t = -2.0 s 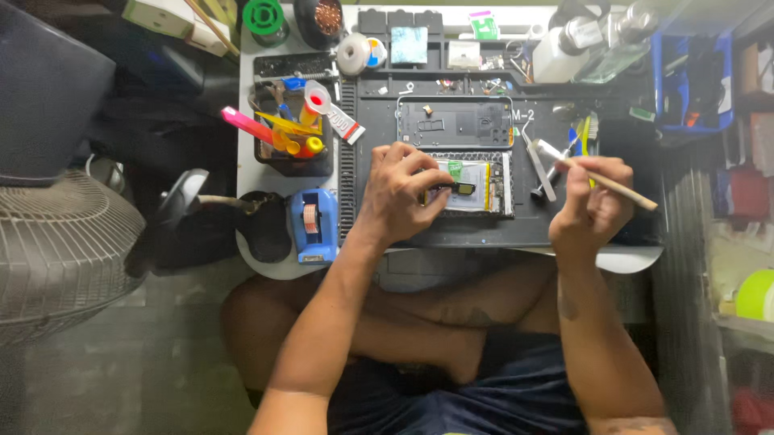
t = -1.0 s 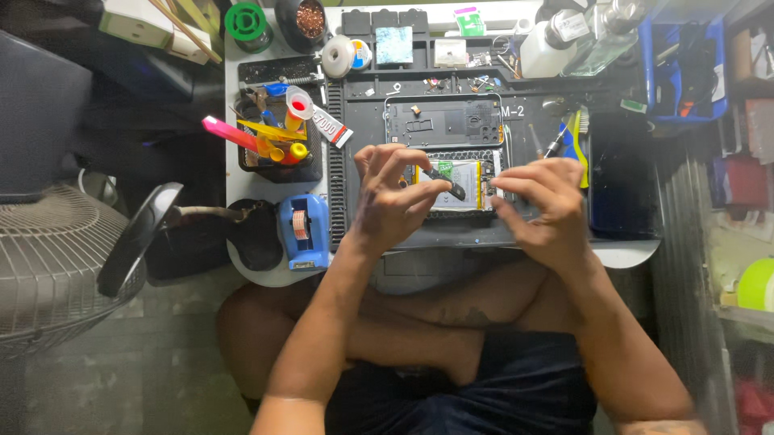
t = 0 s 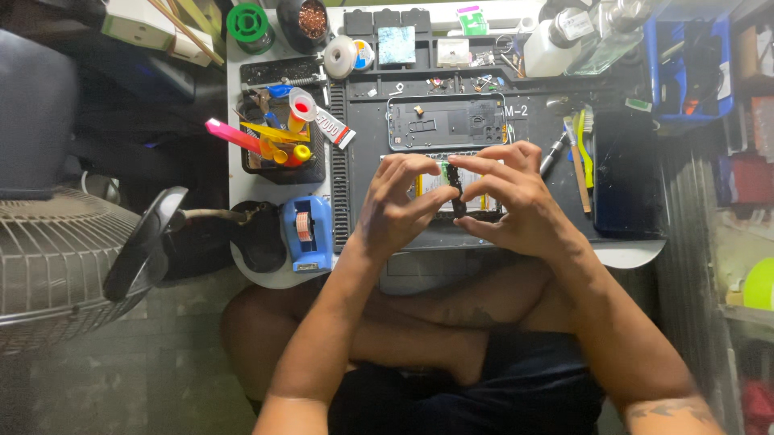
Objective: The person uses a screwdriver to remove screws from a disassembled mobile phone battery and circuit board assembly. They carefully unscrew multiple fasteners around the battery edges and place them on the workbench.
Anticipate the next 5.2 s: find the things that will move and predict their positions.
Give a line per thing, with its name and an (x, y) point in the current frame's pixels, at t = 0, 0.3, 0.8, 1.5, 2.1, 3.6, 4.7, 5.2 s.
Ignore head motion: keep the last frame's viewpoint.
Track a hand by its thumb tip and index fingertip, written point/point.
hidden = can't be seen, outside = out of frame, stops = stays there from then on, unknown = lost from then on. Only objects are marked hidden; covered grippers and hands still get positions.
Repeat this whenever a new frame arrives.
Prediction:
small black plastic phone board cover: (456, 191) (583, 134) (507, 180) (495, 187) stops
left hand: (449, 184)/(455, 190) (456, 189)/(452, 166) (457, 210)/(452, 180) (459, 212)/(455, 181) unknown
right hand: (457, 214)/(464, 199) (592, 168)/(559, 153) (501, 210)/(514, 176) (487, 214)/(492, 183) (505, 213)/(498, 186) (501, 219)/(489, 175) (487, 217)/(493, 186) (491, 211)/(495, 192)

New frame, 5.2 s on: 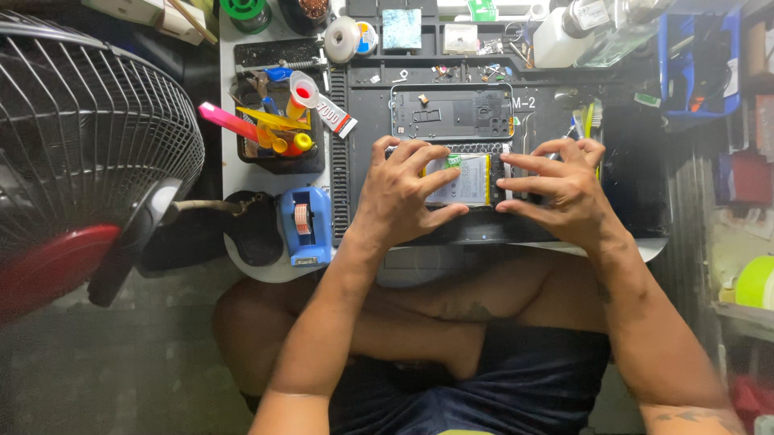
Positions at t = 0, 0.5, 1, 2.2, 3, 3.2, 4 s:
left hand: (463, 206)/(458, 173) (462, 205)/(457, 173) (464, 205)/(458, 173) (451, 209)/(457, 166) (471, 214)/(488, 169) stops
right hand: (497, 206)/(501, 186) (494, 208)/(495, 182) (492, 204)/(493, 180) (484, 206)/(480, 180) (475, 212)/(492, 158) (474, 210)/(490, 157) (469, 214)/(491, 157)

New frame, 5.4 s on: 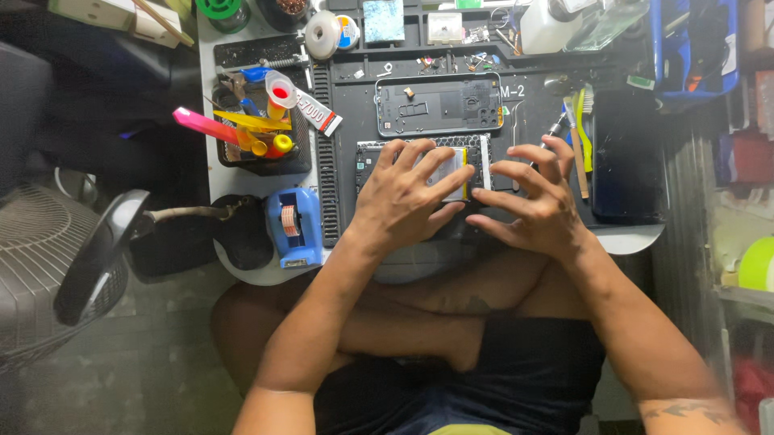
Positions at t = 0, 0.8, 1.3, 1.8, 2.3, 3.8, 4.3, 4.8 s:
black precision screwdriver: (553, 133) (553, 133) (553, 133) (553, 133) (541, 155) (465, 99) (466, 99) (475, 98)
right hand: (470, 216)/(477, 200) (464, 221)/(477, 187) (458, 221)/(477, 155) (547, 148)/(549, 129) (563, 147)/(539, 142) (462, 107)/(470, 98) (464, 106)/(470, 96) (475, 107)/(480, 95)

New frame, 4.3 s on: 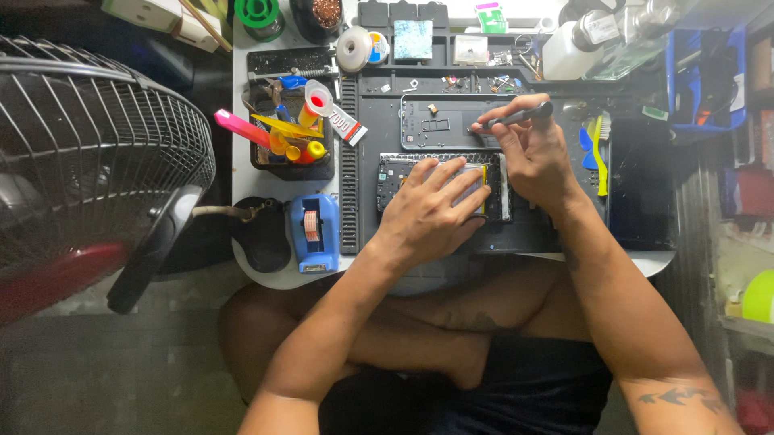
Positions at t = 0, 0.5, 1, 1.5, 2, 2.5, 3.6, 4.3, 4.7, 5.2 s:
black precision screwdriver: (518, 117) (529, 117) (570, 147) (555, 131) (553, 128) (551, 127) (566, 135) (562, 145) (559, 146) (550, 136)
left hand: (478, 219)/(488, 187) (480, 219)/(490, 187) (482, 222)/(484, 179) (481, 221)/(491, 176) (481, 223)/(486, 174) (482, 221)/(481, 166) (481, 224)/(488, 166) (479, 226)/(487, 162) (479, 225)/(488, 163) (485, 224)/(486, 169)
right hand: (494, 124)/(501, 115) (505, 126)/(512, 115) (535, 156)/(554, 143) (524, 143)/(552, 129) (522, 138)/(548, 124) (520, 136)/(548, 124) (524, 143)/(548, 133) (520, 155)/(544, 144) (517, 154)/(540, 142) (521, 143)/(535, 116)

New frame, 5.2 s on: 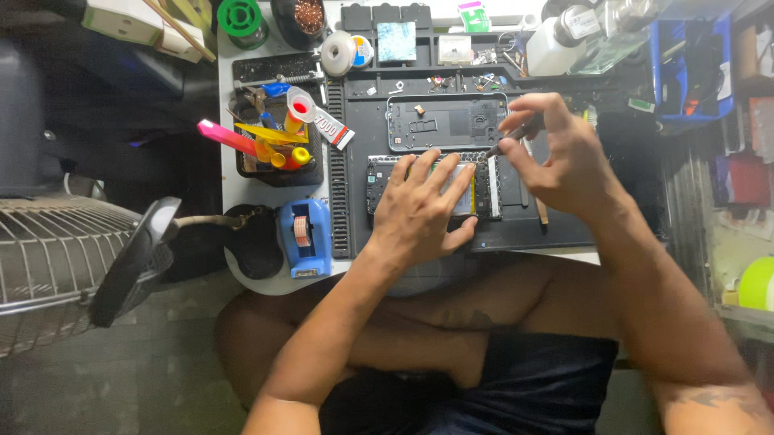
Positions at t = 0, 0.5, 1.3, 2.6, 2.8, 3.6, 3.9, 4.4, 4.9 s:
black precision screwdriver: (518, 134) (494, 147) (494, 142) (489, 150) (490, 149) (500, 137) (496, 142) (497, 136) (504, 133)
left hand: (473, 222)/(471, 167) (471, 221)/(473, 178) (472, 219)/(477, 179) (468, 216)/(448, 166) (469, 218)/(449, 168) (464, 218)/(445, 168) stops
right hand: (503, 140)/(516, 113) (480, 142)/(512, 134) (485, 144)/(511, 125) (479, 146)/(508, 131) (483, 141)/(509, 136) (491, 148)/(508, 131) (492, 148)/(511, 128) (490, 149)/(505, 133) (478, 148)/(483, 134)

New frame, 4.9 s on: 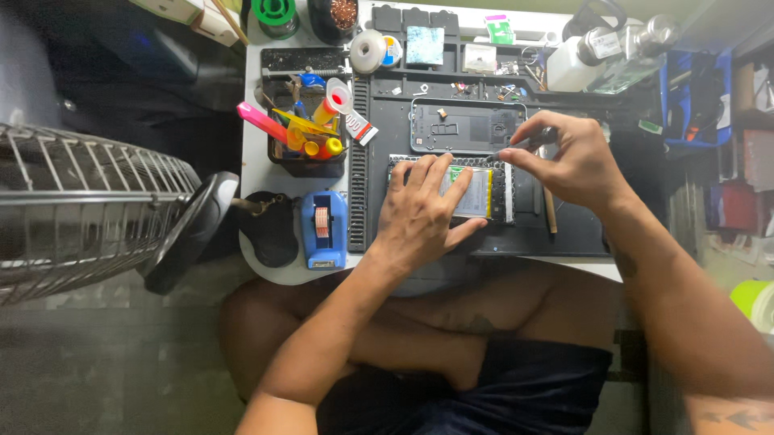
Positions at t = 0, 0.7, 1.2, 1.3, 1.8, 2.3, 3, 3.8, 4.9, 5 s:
black precision screwdriver: (532, 143) (503, 121) (478, 129) (479, 127) (484, 126) (582, 149) (547, 166) (559, 193) (549, 214) (549, 214)
right hand: (505, 155)/(512, 142) (469, 135)/(466, 130) (447, 140)/(444, 134) (449, 141)/(445, 135) (452, 138)/(450, 135) (540, 154)/(558, 146) (518, 171)/(531, 162) (516, 187)/(537, 183) (510, 198)/(514, 204) (509, 196)/(513, 204)

